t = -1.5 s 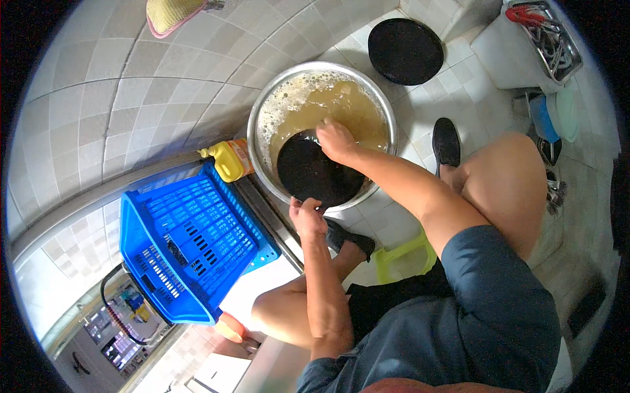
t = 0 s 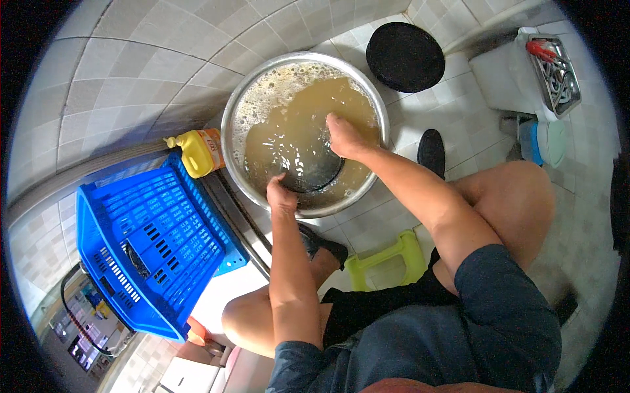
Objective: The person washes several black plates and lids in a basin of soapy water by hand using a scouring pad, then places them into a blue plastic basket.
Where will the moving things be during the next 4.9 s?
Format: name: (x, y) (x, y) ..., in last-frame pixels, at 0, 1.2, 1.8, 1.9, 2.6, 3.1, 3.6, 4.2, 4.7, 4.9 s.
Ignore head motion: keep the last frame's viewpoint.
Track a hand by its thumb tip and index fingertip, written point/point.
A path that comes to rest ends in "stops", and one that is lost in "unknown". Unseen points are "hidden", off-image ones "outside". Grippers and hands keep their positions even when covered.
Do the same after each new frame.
round black plate: (313, 162) (293, 174) (295, 182) (303, 179) (307, 176) (308, 173) (287, 174) (324, 181) (303, 174) (296, 181)
steel wool scouring pad: hidden (298, 141) (258, 193) (267, 161) (303, 125) (269, 192) (311, 197) (284, 153) (286, 167) (303, 170)
left hand: (282, 174)/(285, 166) (284, 204)/(272, 196) (288, 214)/(276, 201) (290, 215)/(277, 205) (304, 211)/(289, 198) (287, 211)/(289, 191) (285, 206)/(285, 193) (318, 214)/(308, 210) (303, 208)/(296, 202) (301, 211)/(293, 199)
right hand: (334, 134)/(332, 127) (305, 163)/(306, 161) (278, 202)/(274, 192) (274, 178)/(274, 172) (308, 136)/(308, 134) (279, 201)/(279, 200) (325, 191)/(323, 193) (300, 147)/(296, 143) (306, 168)/(305, 168) (309, 177)/(308, 176)

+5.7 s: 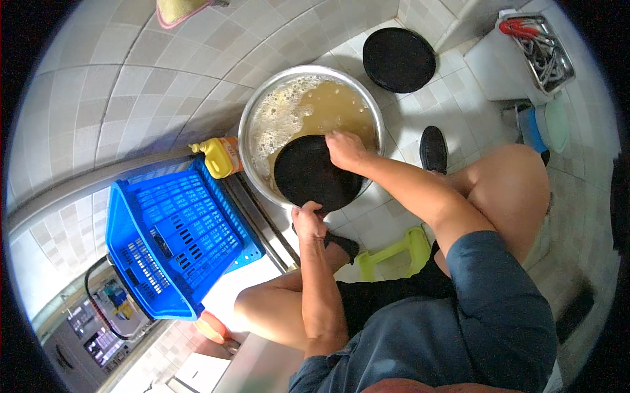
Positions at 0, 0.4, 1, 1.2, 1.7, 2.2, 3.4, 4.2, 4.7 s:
round black plate: (317, 174) (307, 173) (305, 174) (303, 179) (326, 174) (299, 166) (324, 136) (320, 132) (321, 150)
steel wool scouring pad: (313, 153) (316, 144) (294, 167) (320, 155) (317, 131) (323, 167) (348, 134) (348, 108) (355, 122)
left hand: (314, 206)/(306, 199) (312, 200)/(304, 197) (312, 201)/(306, 195) (311, 201)/(304, 192) (325, 202)/(318, 192) (309, 187)/(300, 178) (342, 162)/(326, 151) (311, 166)/(304, 159) (306, 173)/(305, 169)
right hand: (329, 155)/(327, 151) (318, 158)/(319, 154) (310, 172)/(308, 168) (323, 170)/(323, 169) (320, 141)/(319, 137) (324, 171)/(324, 166) (342, 147)/(344, 145) (344, 116)/(343, 111) (351, 133)/(354, 131)

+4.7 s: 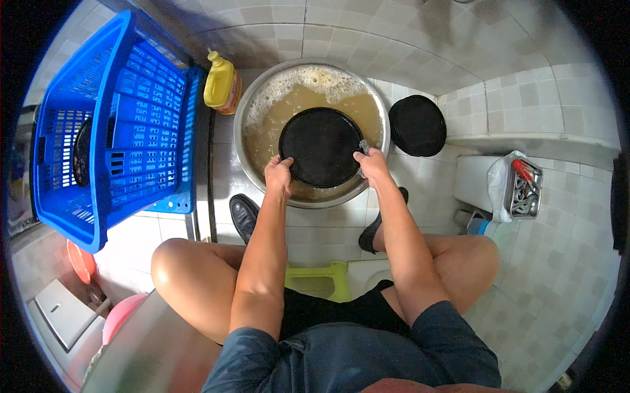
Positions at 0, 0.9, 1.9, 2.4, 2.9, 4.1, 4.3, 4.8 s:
round black plate: (321, 147) (312, 144) (295, 161) (287, 161) (289, 157) (305, 163) (304, 171) (315, 171)
steel wool scouring pad: (364, 147) (350, 148) (341, 144) (305, 164) (287, 161) (299, 172) (286, 147) (296, 165)
left hand: (294, 157)/(296, 152) (293, 160)/(284, 146) (288, 162)/(285, 159) (269, 170)/(276, 166) (268, 167)/(274, 166) (279, 165)/(287, 162) (284, 164)/(290, 161) (285, 165)/(291, 164)
right hand: (356, 153)/(357, 153) (347, 158)/(345, 151) (339, 146)/(345, 146) (308, 171)/(310, 160) (294, 171)/(296, 166) (301, 175)/(303, 170) (294, 152)/(296, 149) (305, 176)/(306, 172)

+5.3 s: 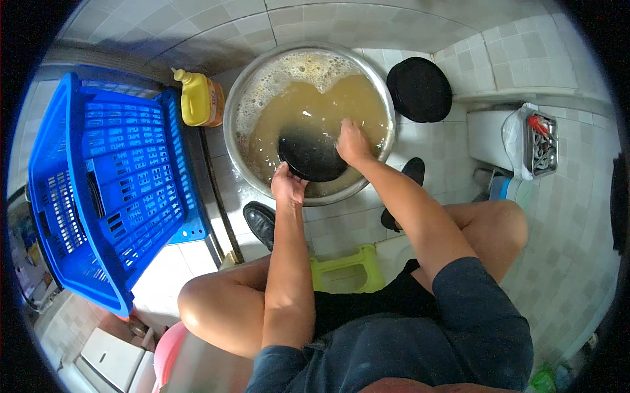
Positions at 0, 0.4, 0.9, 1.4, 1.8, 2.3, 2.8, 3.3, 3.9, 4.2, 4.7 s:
round black plate: (312, 154) (311, 156) (302, 159) (306, 158) (311, 152) (315, 160) (306, 159) (277, 150) (287, 162) (281, 159) (307, 164)
steel wool scouring pad: (297, 161) (297, 159) (281, 135) (299, 163) (335, 146) (290, 124) (279, 131) (313, 136) (320, 123) (300, 145) (270, 151)
left hand: (284, 162)/(291, 154) (282, 158)/(290, 153) (265, 163)/(288, 156) (266, 164)/(283, 155) (308, 162)/(305, 152) (302, 182)/(295, 165) (295, 187)/(287, 173) (281, 182)/(269, 164) (282, 187)/(271, 173) (281, 182)/(276, 172) (295, 188)/(290, 176)
right hand: (345, 132)/(344, 128) (311, 163)/(311, 159) (292, 141)/(292, 137) (309, 170)/(307, 165) (340, 151)/(340, 146) (292, 130)/(297, 123) (287, 143)/(289, 136) (316, 141)/(319, 139) (316, 126)/(319, 122) (305, 162)/(302, 158) (282, 157)/(282, 154)

